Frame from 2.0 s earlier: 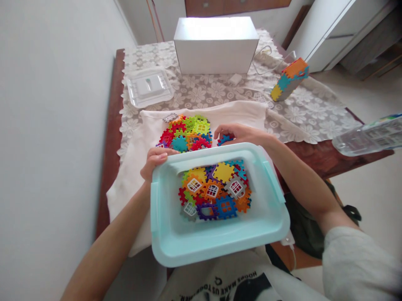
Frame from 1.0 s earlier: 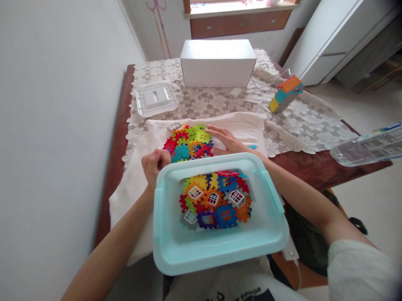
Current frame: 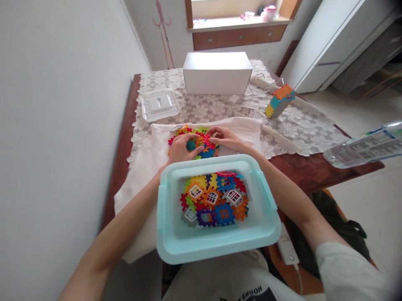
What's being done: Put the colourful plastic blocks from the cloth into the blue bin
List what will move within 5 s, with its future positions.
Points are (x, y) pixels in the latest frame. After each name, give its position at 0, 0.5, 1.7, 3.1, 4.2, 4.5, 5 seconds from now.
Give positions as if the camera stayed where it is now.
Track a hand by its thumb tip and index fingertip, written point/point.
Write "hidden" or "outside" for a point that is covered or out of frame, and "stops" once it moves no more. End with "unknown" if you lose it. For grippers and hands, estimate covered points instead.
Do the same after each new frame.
red and green plastic blocks: (207, 140) (213, 134) (223, 203) (223, 203) hidden hidden hidden
orange, red and green plastic blocks: hidden hidden (204, 144) (207, 147) (224, 212) stops
left hand: (203, 146)/(199, 139) (198, 146)/(196, 135) (202, 149)/(200, 146) (203, 150)/(200, 139) (199, 148)/(201, 139) (198, 151)/(203, 145) (205, 150)/(206, 152)
right hand: (207, 141)/(206, 136) (213, 134)/(214, 130) (210, 144)/(206, 137) (207, 150)/(203, 149) (209, 150)/(205, 142) (211, 153)/(206, 146) (215, 153)/(210, 145)

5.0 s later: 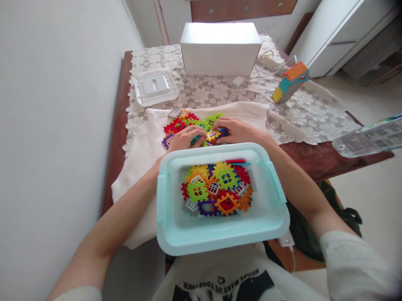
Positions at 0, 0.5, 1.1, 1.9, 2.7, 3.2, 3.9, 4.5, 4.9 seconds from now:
blue and yellow window blocks: (217, 134) (218, 133) (227, 125) (231, 124) (242, 132) (242, 178) stops
green and turquoise plastic blocks: hidden hidden hidden hidden hidden hidden (200, 135) (214, 122) (222, 180)
left hand: (206, 139)/(207, 140) (207, 142)/(207, 141) (203, 140)/(201, 139) (203, 137)/(200, 138) (204, 137)/(200, 138) (203, 138)/(199, 138) (205, 139)/(202, 130) (200, 135)/(199, 127) (207, 144)/(206, 139)
right hand: (216, 142)/(211, 134) (218, 142)/(214, 132) (221, 123)/(222, 126) (226, 115)/(231, 120) (235, 119)/(238, 127) (236, 125)/(223, 140) (205, 140)/(203, 136) (219, 120)/(220, 123) (235, 121)/(221, 135)

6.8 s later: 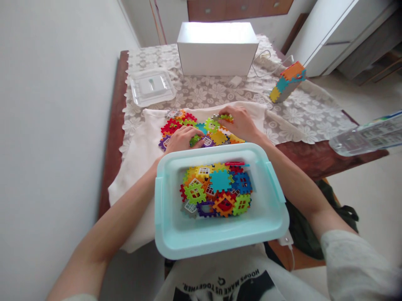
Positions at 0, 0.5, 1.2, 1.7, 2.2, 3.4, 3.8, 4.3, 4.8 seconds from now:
green, grey and orange plastic blocks: (224, 118) (230, 117) (215, 129) (214, 127) (213, 128) (222, 177) (222, 177) hidden hidden
left hand: (203, 141)/(203, 137) (205, 141)/(202, 139) (202, 140)/(201, 139) (200, 137)/(200, 135) (200, 136)/(198, 127) (188, 135)/(194, 130) (191, 135)/(194, 130) (189, 129)/(195, 123) (199, 139)/(202, 122)
right hand: (219, 121)/(218, 118) (232, 110)/(226, 111) (208, 131)/(209, 131) (209, 126)/(207, 121) (210, 127)/(209, 125) (211, 123)/(204, 115) (208, 134)/(203, 124) (198, 141)/(190, 128) (196, 145)/(190, 127)

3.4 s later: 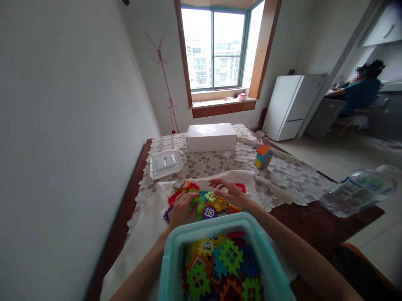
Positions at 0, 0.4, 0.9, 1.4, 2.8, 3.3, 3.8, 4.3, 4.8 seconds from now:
purple block with white window: (209, 212) (209, 212) (209, 212) (209, 212) (201, 202) (203, 202) (216, 198) (220, 211) (230, 229)
left hand: (194, 203)/(199, 197) (197, 203)/(200, 198) (196, 199)/(201, 192) (204, 208)/(206, 191) (201, 206)/(203, 199) (199, 203)/(199, 193) (202, 212)/(205, 203) (199, 205)/(201, 202) (202, 211)/(206, 212)
right hand: (213, 194)/(207, 185) (212, 201)/(207, 191) (203, 210)/(196, 197) (202, 213)/(196, 195) (206, 205)/(204, 194) (203, 201)/(202, 196) (221, 195)/(213, 189) (223, 207)/(217, 202) (229, 205)/(222, 210)

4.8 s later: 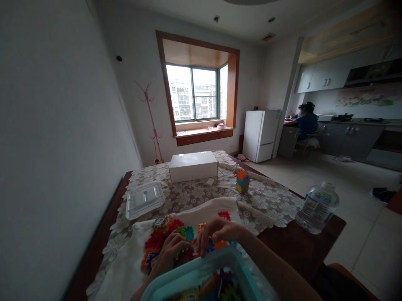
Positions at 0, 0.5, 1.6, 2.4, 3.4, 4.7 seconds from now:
purple block with white window: (219, 270) outside stops
red and yellow plastic blocks: (224, 216) (221, 213) (200, 230) (205, 217) (211, 262) hidden
left hand: (188, 253)/(192, 254) (182, 244)/(186, 244) (186, 245)/(186, 237) (185, 244)/(185, 238) (184, 253)/(187, 244) (182, 245)/(181, 231)
right hand: (213, 240)/(207, 247) (218, 221)/(215, 213) (194, 236)/(195, 231) (205, 225)/(203, 219) (222, 278)/(202, 270) (215, 236)/(204, 226)

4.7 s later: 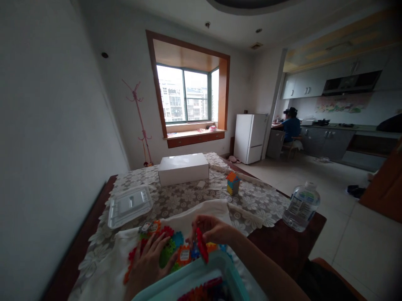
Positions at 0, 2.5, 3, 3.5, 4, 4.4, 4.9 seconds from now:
red plastic blocks: (201, 243) outside stops
lime green window blocks: hidden (180, 250) (180, 245) (202, 234) outside stops
right hand: (204, 241)/(194, 232) (184, 252)/(184, 249) (185, 249)/(185, 247) (203, 241)/(195, 241) (189, 245)/(189, 234) (188, 244)/(187, 243) (187, 247)/(186, 244)

